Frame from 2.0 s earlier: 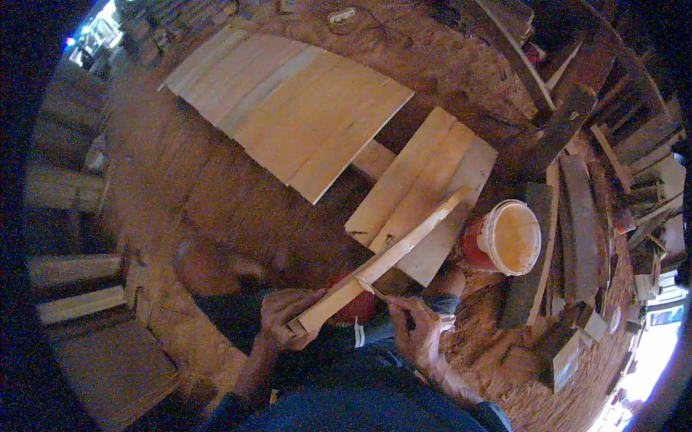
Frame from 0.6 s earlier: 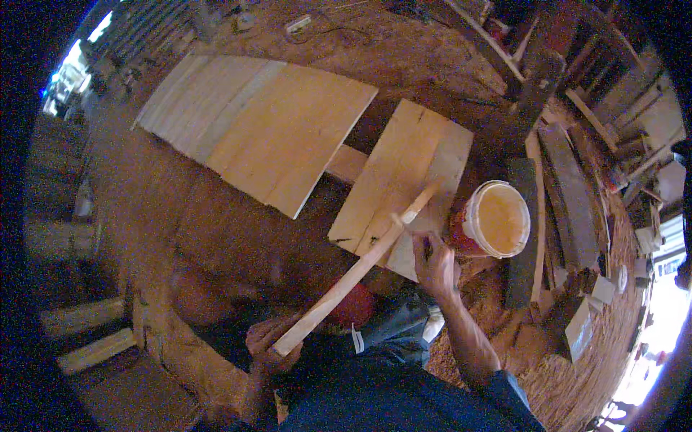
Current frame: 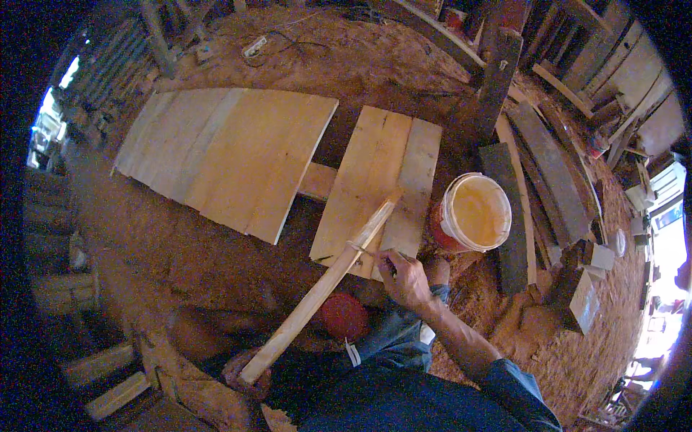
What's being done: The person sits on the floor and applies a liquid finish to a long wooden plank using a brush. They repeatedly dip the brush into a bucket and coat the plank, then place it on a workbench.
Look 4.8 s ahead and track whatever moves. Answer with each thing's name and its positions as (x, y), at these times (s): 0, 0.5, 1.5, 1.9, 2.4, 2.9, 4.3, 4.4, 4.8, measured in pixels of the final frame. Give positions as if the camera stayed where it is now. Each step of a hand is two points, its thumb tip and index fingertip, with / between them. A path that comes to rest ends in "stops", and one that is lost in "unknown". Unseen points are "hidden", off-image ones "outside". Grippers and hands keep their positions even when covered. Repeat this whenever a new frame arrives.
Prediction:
long light wooden plank: (328, 284) (324, 285) (325, 283) (299, 273) (287, 275) (293, 290) (295, 280) stops
small thin brush: (365, 252) (397, 205) (400, 207) (483, 197) hidden hidden (370, 205) (370, 205) (341, 244)
left hand: (266, 366)/(252, 351) (256, 366)/(241, 350) (247, 363)/(231, 348) (231, 359)/(213, 343) (225, 357)/(206, 341) (234, 373)/(224, 364) (244, 370)/(222, 357) (244, 370)/(223, 358) (249, 368)/(224, 357)
right hand: (385, 259)/(386, 253) (403, 221)/(405, 219) (402, 223)/(404, 218) (495, 202)/(498, 200) (461, 207)/(463, 202) (469, 214)/(471, 206) (379, 224)/(381, 219) (380, 215)/(383, 211) (353, 257)/(352, 251)

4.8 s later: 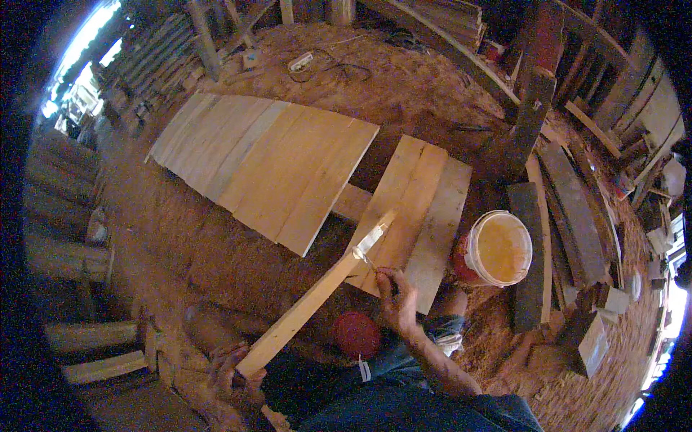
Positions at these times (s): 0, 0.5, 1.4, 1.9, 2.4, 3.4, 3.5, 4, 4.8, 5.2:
long light wooden plank: (319, 294) (318, 298) (320, 304) (317, 310) (321, 302) (325, 281) (322, 281) stops
small thin brush: (370, 265) (391, 228) (342, 311) (308, 368) (360, 273) (400, 213) (401, 239) (401, 202) (404, 207) (405, 209)
left hand: (264, 366)/(241, 352) (270, 368)/(246, 352) (287, 372)/(261, 358) (292, 373)/(268, 359) (285, 372)/(258, 357) (249, 359)/(234, 346) (246, 359)/(230, 346) (241, 359)/(215, 341) (235, 356)/(217, 345) (241, 358)/(219, 345)
right hand: (379, 278)/(379, 272) (402, 236)/(405, 234) (359, 326)/(356, 321) (325, 382)/(325, 378) (377, 285)/(380, 287) (409, 218)/(407, 212) (402, 245)/(400, 239) (408, 212)/(409, 209) (410, 215)/(408, 215) (411, 217)/(411, 217)

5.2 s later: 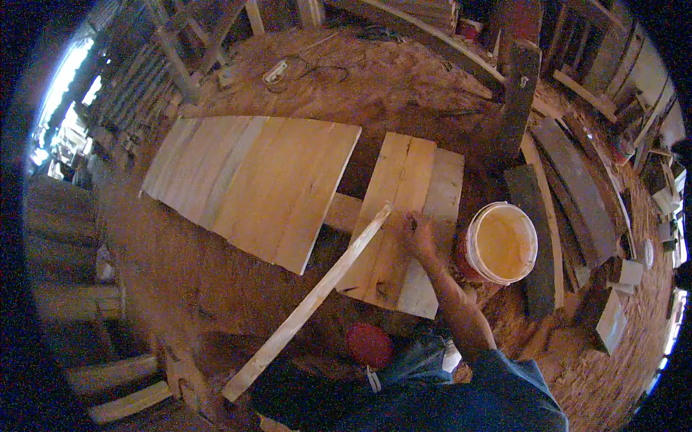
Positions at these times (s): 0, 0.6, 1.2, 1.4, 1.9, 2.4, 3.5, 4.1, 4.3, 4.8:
long light wooden plank: (315, 299) (314, 314) (314, 325) (316, 319) (334, 308) (341, 202) (347, 202) stops
small thin brush: (398, 212) (324, 348) (423, 273) (435, 283) (451, 308) (450, 305) (451, 311) (452, 311) (451, 310) (460, 306)
left hand: (248, 388)/(226, 379) (267, 394)/(242, 382) (236, 385)/(216, 376) (268, 385)/(257, 375) (287, 391)/(278, 382) (310, 286)/(309, 277) (320, 274)/(319, 265) (319, 272)/(321, 265) (320, 272)/(320, 264) (340, 286)/(348, 278)
right hand: (405, 219)/(406, 219) (356, 353)/(353, 348) (432, 288)/(428, 287) (443, 297)/(438, 298) (455, 320)/(455, 320) (454, 316)/(457, 316) (455, 320)/(459, 320) (455, 319)/(457, 321) (455, 318)/(458, 321) (467, 317)/(470, 317)

